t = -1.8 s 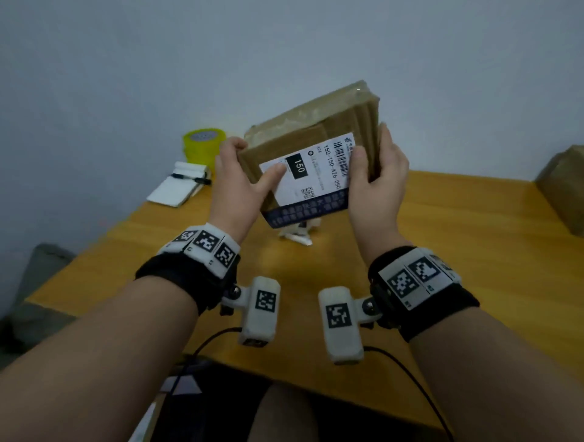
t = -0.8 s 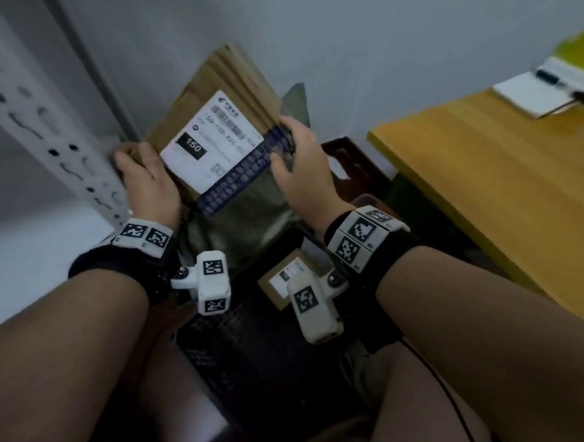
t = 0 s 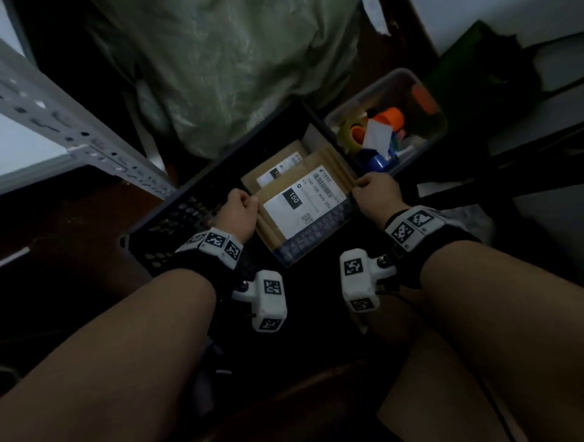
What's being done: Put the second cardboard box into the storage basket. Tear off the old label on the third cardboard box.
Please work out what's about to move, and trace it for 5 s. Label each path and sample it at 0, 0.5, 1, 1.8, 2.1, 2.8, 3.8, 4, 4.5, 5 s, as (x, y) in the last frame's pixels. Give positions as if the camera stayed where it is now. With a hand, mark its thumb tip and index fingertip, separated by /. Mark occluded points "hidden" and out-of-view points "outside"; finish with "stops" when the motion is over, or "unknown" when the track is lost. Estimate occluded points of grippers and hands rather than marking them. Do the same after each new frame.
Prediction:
cardboard box with 150 label and blue tape: (306, 205) (319, 222) (311, 220) (311, 226) (311, 226) (311, 226) hidden hidden hidden hidden
left hand: (253, 195)/(247, 201) (286, 219)/(268, 222) (281, 222)/(274, 229) (287, 169)/(285, 185) (328, 83)/(319, 100) unknown
right hand: (358, 187)/(355, 185) (346, 205)/(353, 214) (329, 210)/(336, 204) (349, 193)/(354, 201) (409, 163)/(411, 193) unknown

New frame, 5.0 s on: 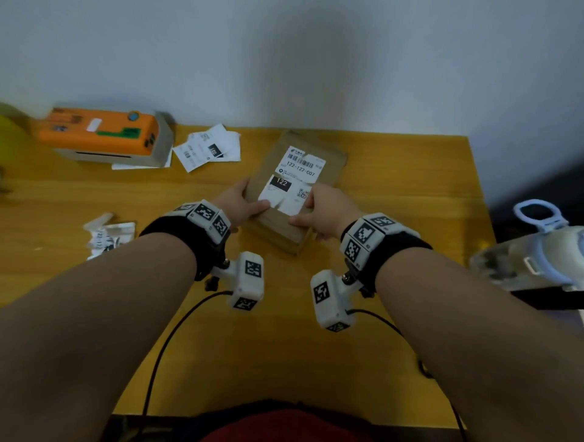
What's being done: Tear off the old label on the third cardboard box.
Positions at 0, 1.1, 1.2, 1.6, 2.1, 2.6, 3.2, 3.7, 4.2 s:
taped brown cardboard box: (296, 187) (254, 196) (254, 196) (250, 197) (255, 197) (254, 198) (254, 197) stops
long white label strip: hidden hidden hidden hidden hidden hidden hidden (241, 192) (259, 179)
left hand: (269, 202)/(248, 178) (206, 217)/(175, 170) (205, 218)/(175, 170) (199, 220)/(189, 179) (200, 222)/(193, 183) (201, 222)/(194, 174) stops
right hand: (291, 218)/(306, 207) (203, 213)/(209, 207) (204, 213)/(209, 210) (202, 212)/(210, 208) (217, 205)/(219, 212) (205, 209)/(215, 211) (214, 197)/(225, 206) (243, 172)/(252, 185) (277, 159)/(275, 170)

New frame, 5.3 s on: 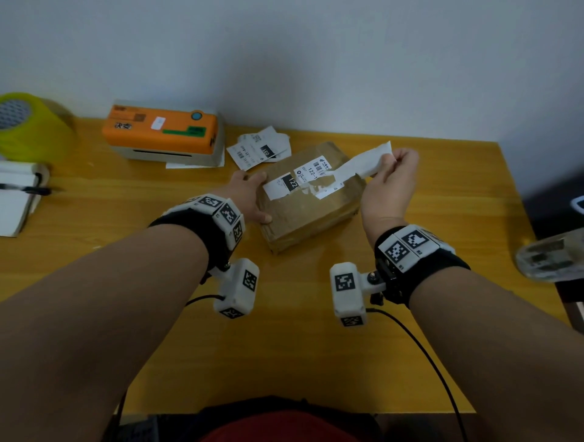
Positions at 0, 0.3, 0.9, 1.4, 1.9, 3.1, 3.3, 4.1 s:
taped brown cardboard box: (308, 194) (311, 196) (312, 189) (312, 189) (312, 189) (279, 218) stops
long white label strip: (362, 162) (377, 152) (238, 185) (177, 227) (176, 222) hidden hidden hidden
label scrap with black 122 print: (281, 186) (281, 186) (281, 186) (281, 186) (281, 186) (265, 195) stops
left hand: (270, 220)/(261, 173) (273, 220)/(263, 172) (236, 191)/(236, 201) (176, 229)/(168, 240) (163, 218)/(165, 217) (239, 198)/(237, 168) (238, 198)/(240, 169) (238, 199)/(246, 170)
right hand: (394, 155)/(387, 157) (404, 146)/(397, 150) (238, 200)/(236, 198) (218, 219)/(208, 218) (212, 203)/(204, 204) (266, 206)/(260, 179) (265, 206)/(263, 182) (264, 209)/(257, 184)

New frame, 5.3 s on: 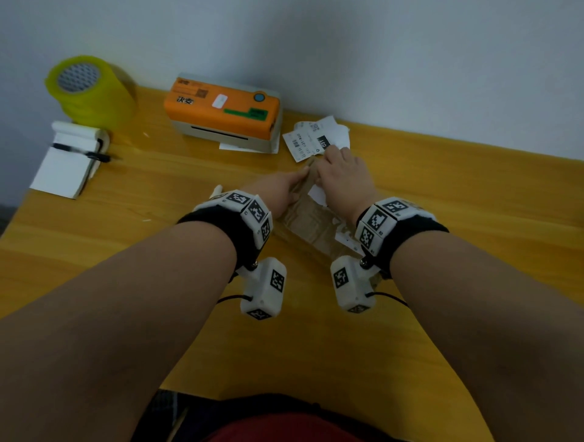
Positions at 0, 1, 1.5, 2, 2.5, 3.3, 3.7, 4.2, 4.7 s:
taped brown cardboard box: (324, 217) (338, 219) (340, 221) (340, 223) (337, 224) (342, 222) (346, 221) (350, 223) (342, 225)
label scrap with black 122 print: (318, 194) (321, 201) (336, 206) (348, 214) (364, 212) (383, 195) (406, 200) (420, 188) (282, 194)
left hand: (294, 191)/(306, 161) (308, 203)/(305, 164) (307, 204)/(305, 163) (308, 203)/(305, 164) (308, 203)/(304, 162) (316, 204)/(325, 199) (317, 204)/(326, 199) (330, 201)/(331, 196) (280, 184)/(274, 192)
right hand: (321, 175)/(318, 166) (322, 194)/(318, 192) (335, 209)/(330, 204) (350, 220)/(345, 215) (370, 196)/(363, 198) (400, 181)/(391, 180) (424, 188)/(413, 187) (433, 178)/(427, 175) (320, 194)/(326, 152)

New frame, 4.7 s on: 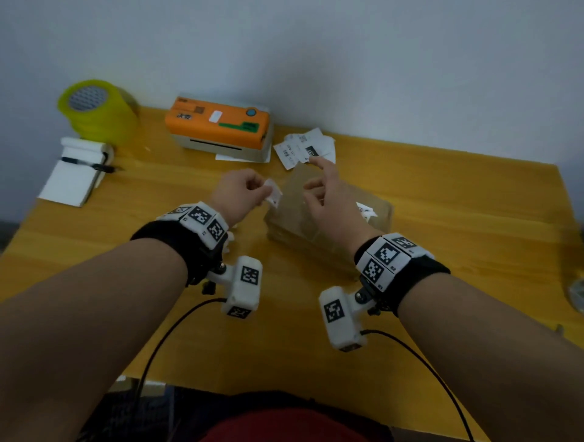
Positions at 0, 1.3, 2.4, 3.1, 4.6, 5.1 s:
label scrap with barcode: (365, 211) (342, 202) (349, 209) (345, 209) (342, 213) (345, 229)
left hand: (271, 185)/(265, 192) (299, 185)/(295, 167) (330, 228)/(328, 170) (330, 231)/(334, 177) (328, 231)/(330, 178) (327, 233)/(326, 179)
right hand: (306, 192)/(310, 155) (353, 189)/(356, 188) (362, 205)/(368, 217) (350, 208)/(359, 213) (349, 217)/(353, 224) (354, 229)/(359, 232)

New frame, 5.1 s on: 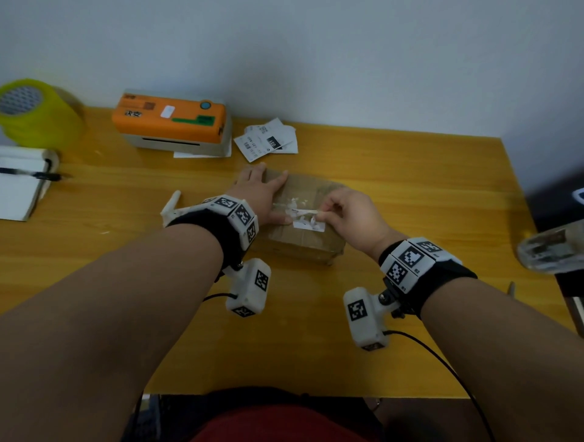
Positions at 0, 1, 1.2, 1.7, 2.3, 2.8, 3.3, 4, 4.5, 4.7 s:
taped brown cardboard box: (292, 215) (292, 210) (292, 210) (293, 209) (274, 201) (278, 230) stops
label scrap with barcode: (306, 213) (333, 185) (337, 184) (339, 184) (305, 170) (291, 184) (285, 184) (263, 197) (273, 200) (273, 202)
left hand: (292, 221)/(286, 168) (326, 211)/(325, 208) (327, 213)/(327, 211) (324, 211)/(324, 213) (294, 200)/(278, 163) (291, 186)/(289, 173) (279, 176)/(279, 176) (264, 185)/(263, 180) (275, 187)/(276, 183) (275, 188)/(275, 185)
right hand: (317, 213)/(321, 216) (349, 204)/(341, 193) (350, 203)/(344, 193) (349, 206)/(345, 193) (315, 174)/(323, 177) (288, 187)/(290, 179) (288, 172)/(290, 171) (297, 186)/(290, 176) (293, 191)/(286, 188) (293, 191)/(287, 191)

